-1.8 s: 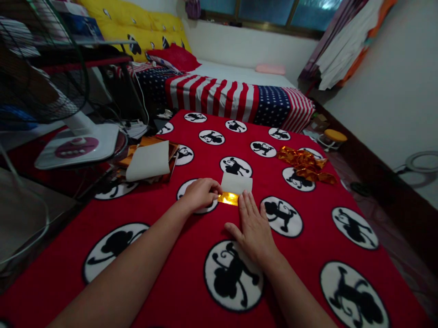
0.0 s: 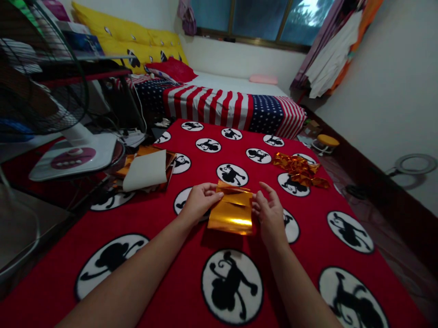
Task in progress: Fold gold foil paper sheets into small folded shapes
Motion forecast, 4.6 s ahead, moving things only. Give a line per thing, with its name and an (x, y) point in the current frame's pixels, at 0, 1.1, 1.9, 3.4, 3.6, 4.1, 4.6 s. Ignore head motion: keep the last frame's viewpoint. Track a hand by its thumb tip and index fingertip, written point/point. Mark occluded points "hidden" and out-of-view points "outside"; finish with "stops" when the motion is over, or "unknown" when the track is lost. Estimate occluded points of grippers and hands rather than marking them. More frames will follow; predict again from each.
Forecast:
left hand: (228, 194)/(223, 189) (227, 207)/(231, 196) (230, 206)/(231, 197) (230, 203)/(231, 202) (229, 202)/(230, 201) stops
right hand: (258, 192)/(260, 185) (240, 210)/(242, 198) (241, 206)/(239, 204) (245, 204)/(252, 194) (245, 204)/(248, 197) (245, 204)/(248, 204) (248, 204)/(251, 204)

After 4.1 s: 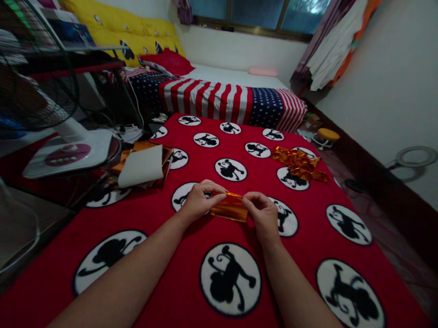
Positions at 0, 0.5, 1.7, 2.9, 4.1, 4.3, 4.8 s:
gold foil paper sheet with white backing: (231, 207) (231, 205) (230, 206) (230, 210) (229, 216) stops
left hand: (226, 195)/(227, 196) (225, 196)/(225, 195) (224, 195)/(223, 195) (224, 196)/(226, 190) (230, 199)/(231, 202) (230, 199)/(230, 203) (227, 201)/(228, 205)

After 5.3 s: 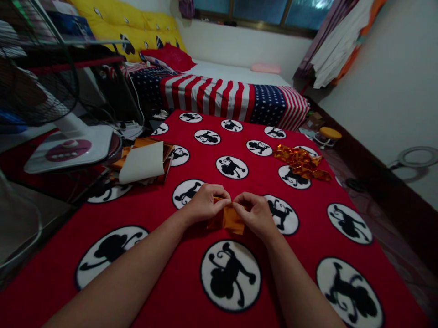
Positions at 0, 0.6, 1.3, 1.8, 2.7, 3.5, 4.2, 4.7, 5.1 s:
left hand: (229, 201)/(230, 204) (230, 202)/(229, 203) (224, 200)/(228, 199) (231, 203)/(230, 206) (227, 197)/(225, 203) (221, 197)/(222, 197) (217, 198)/(214, 199) (213, 198)/(215, 197) (228, 196)/(215, 198)
right hand: (234, 204)/(233, 208) (235, 205)/(233, 209) (235, 206)/(236, 210) (233, 205)/(234, 208) (239, 199)/(239, 200) (237, 202)/(235, 203) (236, 200)/(236, 201) stops

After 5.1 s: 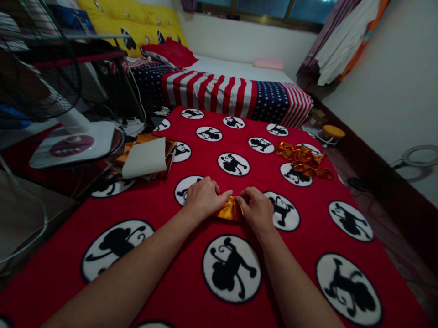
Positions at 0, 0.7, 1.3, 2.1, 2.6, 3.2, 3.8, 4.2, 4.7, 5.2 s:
gold foil paper sheet with white backing: (228, 210) (225, 207) (217, 207) (221, 207) (221, 208) (226, 207) (226, 208) (222, 208) (224, 203) (225, 203)
left hand: (230, 192)/(217, 194) (219, 195)/(218, 195) (216, 194)/(218, 195) (218, 194)/(218, 196) (222, 199)/(218, 196) (219, 199)/(218, 197) (219, 199)/(218, 196) (219, 200)/(218, 186) (220, 189)/(217, 191) (218, 187)/(216, 189)
right hand: (239, 197)/(241, 199) (239, 197)/(240, 200) (210, 208)/(219, 187) (210, 230)/(228, 199) (211, 229)/(228, 199) (225, 215)/(245, 194) (239, 203)/(242, 197) (233, 205)/(238, 201) (237, 194)/(239, 196) (238, 193)/(240, 194)

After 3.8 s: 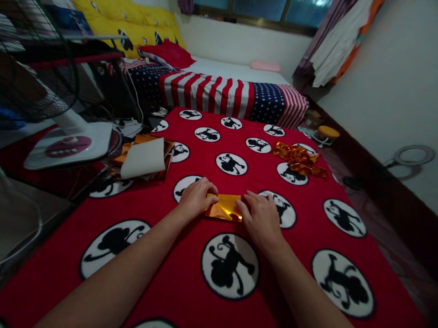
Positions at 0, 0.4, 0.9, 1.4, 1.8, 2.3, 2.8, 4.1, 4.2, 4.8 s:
left hand: (218, 198)/(217, 196) (218, 199)/(217, 186) (218, 188)/(216, 190) (217, 186)/(215, 189) (222, 189)/(219, 192) (225, 194)/(223, 194) (224, 199)/(223, 192) (223, 202)/(225, 201) (221, 202)/(224, 202) (219, 200)/(221, 200)
right hand: (238, 202)/(241, 196) (232, 204)/(236, 200) (235, 193)/(237, 195) (237, 192)/(238, 193) (238, 193)/(240, 195) (234, 193)/(236, 196) (233, 193)/(236, 196) (228, 201)/(231, 185) (228, 202)/(230, 185) (233, 200)/(235, 185)

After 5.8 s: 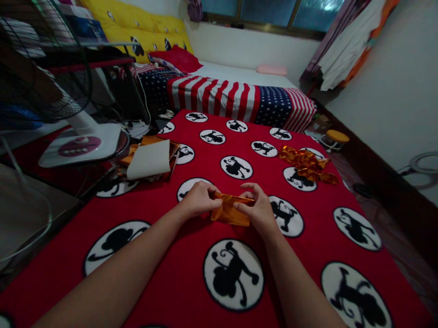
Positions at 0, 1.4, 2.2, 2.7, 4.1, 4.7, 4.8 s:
gold foil paper sheet with white backing: (230, 210) (228, 209) (237, 192) (230, 190) (227, 200) (235, 186) (237, 184)
left hand: (220, 202)/(221, 204) (223, 195)/(219, 196) (221, 187)/(222, 184) (221, 188)/(224, 184) (214, 185)/(213, 189) (209, 173)/(211, 167) (210, 173)/(210, 168)
right hand: (234, 205)/(241, 189) (246, 197)/(246, 199) (252, 187)/(243, 190) (243, 193)/(242, 195) (251, 184)/(244, 182) (249, 188)/(251, 184) (247, 190)/(250, 183)

